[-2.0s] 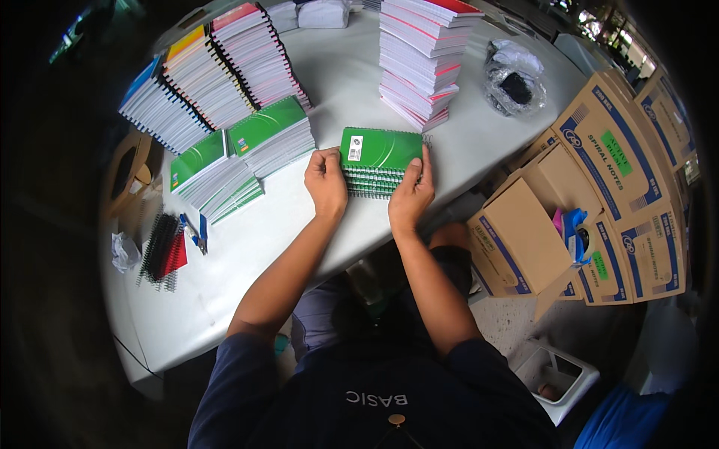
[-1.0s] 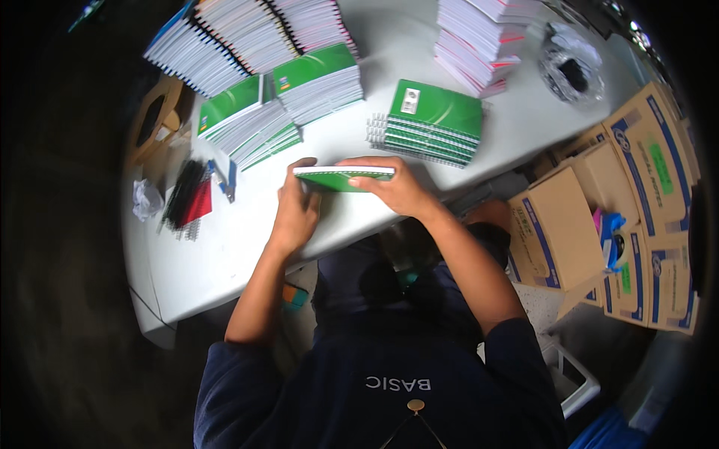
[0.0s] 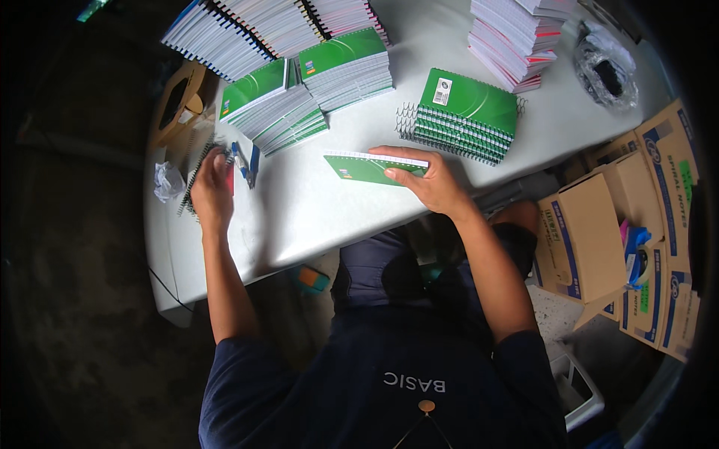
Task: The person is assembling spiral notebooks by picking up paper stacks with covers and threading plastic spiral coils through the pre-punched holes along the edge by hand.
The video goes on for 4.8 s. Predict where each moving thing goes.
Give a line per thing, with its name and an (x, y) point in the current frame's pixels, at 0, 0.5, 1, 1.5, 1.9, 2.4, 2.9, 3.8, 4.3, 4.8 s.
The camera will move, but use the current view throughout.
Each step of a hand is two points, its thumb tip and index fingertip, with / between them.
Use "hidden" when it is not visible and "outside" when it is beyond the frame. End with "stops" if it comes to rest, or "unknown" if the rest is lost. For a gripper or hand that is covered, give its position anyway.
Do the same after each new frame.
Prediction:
green notebook: (374, 168) (373, 166) (369, 168) (358, 179) (352, 214) (363, 213) (351, 189) (473, 99) (470, 90) (470, 99)
black spiral coil: (216, 163) (309, 154) (305, 155) (307, 168) (304, 197) (332, 202) (339, 179) (492, 69) (473, 70) (471, 78)
left hand: (227, 159)/(228, 156) (308, 151)/(308, 169) (318, 168)/(317, 145) (325, 188)/(312, 151) (338, 210)/(265, 155) (376, 253)/(331, 181) (396, 266)/(379, 208) (430, 120)/(388, 53) (430, 81)/(421, 81) (412, 83)/(407, 103)
right hand: (387, 174)/(372, 153) (387, 172)/(373, 153) (382, 173)/(368, 154) (369, 188)/(354, 170) (367, 216)/(347, 193) (376, 219)/(352, 199) (370, 199)/(361, 178) (508, 129)/(507, 102) (502, 111)/(509, 98) (498, 119)/(510, 106)

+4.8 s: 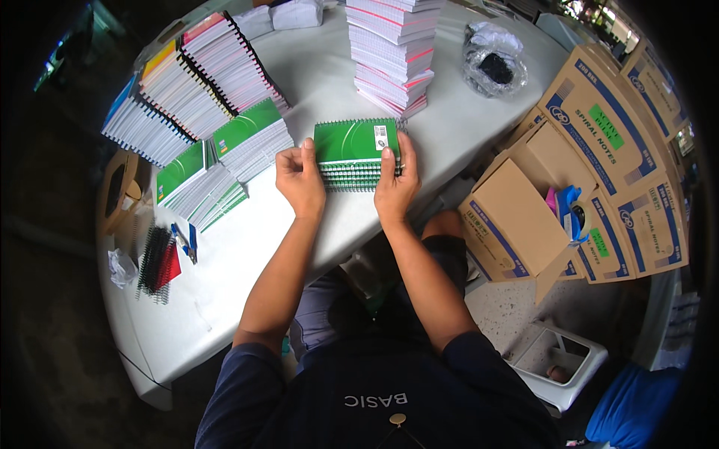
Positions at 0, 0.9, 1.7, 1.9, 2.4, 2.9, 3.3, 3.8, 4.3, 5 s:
green notebook: (246, 126) (292, 198) (294, 225) (295, 221) (298, 217) (299, 214) (299, 218) (300, 227) (296, 257) (299, 261)
black spiral coil: hidden hidden hidden hidden (168, 230) (235, 229) (232, 220) (242, 230) (215, 258) (256, 255)
left hand: (307, 141)/(308, 159) (262, 226)/(241, 194) (169, 258)/(161, 259) (171, 260)/(164, 261) (170, 237)/(167, 236) (233, 233)/(235, 236) (236, 223)/(236, 225) (251, 235)/(244, 221) (304, 282)/(252, 232) (329, 314)/(294, 261)
right hand: (386, 149)/(396, 134) (313, 192)/(299, 181) (301, 225)/(285, 207) (299, 225)/(285, 209) (303, 223)/(291, 210) (303, 221)/(293, 206) (304, 223)/(292, 210) (304, 233)/(287, 221) (303, 258)/(285, 243) (304, 265)/(285, 251)

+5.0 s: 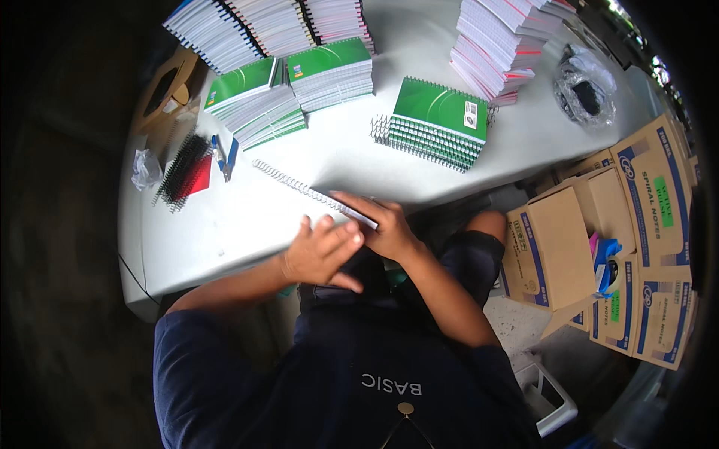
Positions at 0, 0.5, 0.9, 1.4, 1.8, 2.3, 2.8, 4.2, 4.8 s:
green notebook: (343, 210) (316, 186) (343, 197) (365, 190) (451, 95) (445, 111) (458, 106) (479, 109) (479, 109)
green notebook: (328, 57) (328, 57) (328, 57) (328, 57) (328, 57) (328, 57) (328, 57) (355, 173) (360, 170)
black spiral coil: (303, 189) (316, 178) (317, 186) (332, 173) (444, 116) (434, 131) hidden hidden hidden
stack of green spiral notebooks: (433, 132) (433, 132) (433, 132) (433, 132) (438, 131) (429, 139) (442, 131) (468, 136) (468, 136)
left hand: (357, 274)/(343, 208) (374, 248)/(357, 181) (355, 207)/(362, 192) (372, 194)/(368, 173) (410, 120)/(403, 97) (380, 95)/(376, 104) (404, 95)/(420, 106) (296, 176)/(303, 156) (194, 167)/(186, 168)
right hand: (350, 215)/(336, 194) (342, 213)/(334, 190) (341, 206)/(337, 197) (352, 190)/(355, 165) (477, 137)/(487, 108) (462, 140)/(484, 127) (497, 133)/(496, 121) (362, 177)/(355, 159) (368, 174)/(353, 154)

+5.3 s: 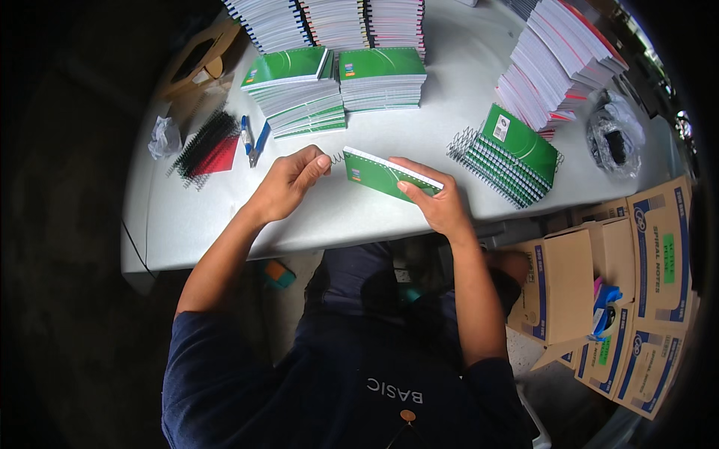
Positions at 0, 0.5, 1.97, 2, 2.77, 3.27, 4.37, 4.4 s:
green notebook: (390, 176) (392, 177) (372, 230) (382, 226) (386, 202) (380, 198) (512, 136) (513, 136)
black spiral coil: (326, 162) (317, 149) (319, 179) (338, 184) (375, 190) (394, 192) (528, 122) (529, 122)
left hand: (326, 159)/(322, 174) (342, 165)/(339, 143) (349, 267)/(351, 203) (356, 289)/(366, 222) (397, 213)/(409, 201) (400, 210)/(410, 199) (475, 110)/(470, 108) (475, 110)/(472, 107)
right hand: (400, 185)/(392, 161) (401, 187)/(390, 164) (366, 230)/(358, 203) (370, 229)/(366, 201) (374, 207)/(376, 195) (378, 202)/(377, 198) (544, 172)/(553, 165) (545, 172)/(553, 163)

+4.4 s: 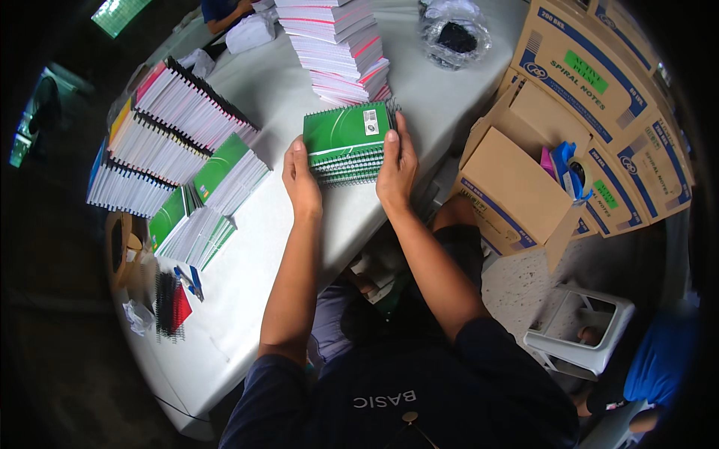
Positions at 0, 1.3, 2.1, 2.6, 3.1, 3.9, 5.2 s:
green notebook: (347, 129) (314, 151) stops
green notebook: (220, 166) (276, 263) (272, 269) (272, 275) (276, 266) (276, 268) (300, 286)
black spiral coil: hidden hidden hidden hidden (228, 288) (216, 293) (250, 282)
stack of green spiral notebooks: (349, 162) (322, 186) stops
left hand: (299, 142)/(304, 136) (261, 285)/(255, 270) (256, 285)/(242, 272) (179, 303)/(171, 302) (224, 293)/(235, 299) (222, 284)/(221, 288) (316, 332)/(262, 289)
right hand: (390, 132)/(397, 115) (285, 218)/(270, 247) (277, 268)/(273, 252) (275, 276)/(257, 266) (281, 269)/(263, 260) (280, 271)/(265, 261) (299, 291)/(274, 282)

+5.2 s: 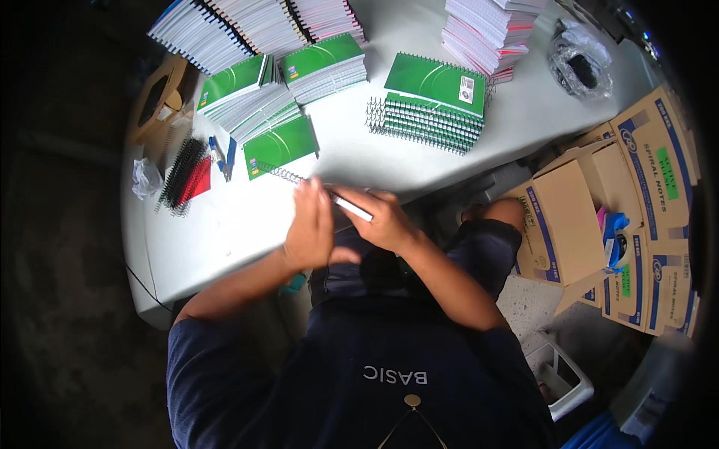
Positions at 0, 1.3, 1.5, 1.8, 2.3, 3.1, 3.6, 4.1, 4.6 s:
green notebook: (348, 207) (359, 185) (390, 132) (437, 78) (432, 84) stops
green notebook: (280, 146) (280, 146) (280, 146) (280, 146) (280, 146) (331, 217) (315, 169) (323, 165) (324, 162)
black spiral coil: (297, 180) (347, 180) (387, 122) (433, 97) (426, 105) hidden hidden hidden hidden
black spiral coil: hidden hidden hidden hidden hidden hidden hidden (168, 179) (266, 166)
left hand: (342, 261)/(308, 192) (364, 194)/(372, 175) (372, 131)/(372, 97) (403, 89)/(392, 67) (376, 62)/(372, 72) (311, 223)/(313, 186) (294, 183)/(288, 159) (187, 175)/(179, 174) (262, 165)/(267, 180)
right hand: (345, 210)/(327, 190) (347, 192)/(340, 176) (403, 140)/(407, 124) (477, 112)/(485, 84) (471, 107)/(481, 90) (352, 215)/(341, 218) (323, 173)/(320, 154) (334, 169)/(322, 152) (337, 167)/(324, 149)

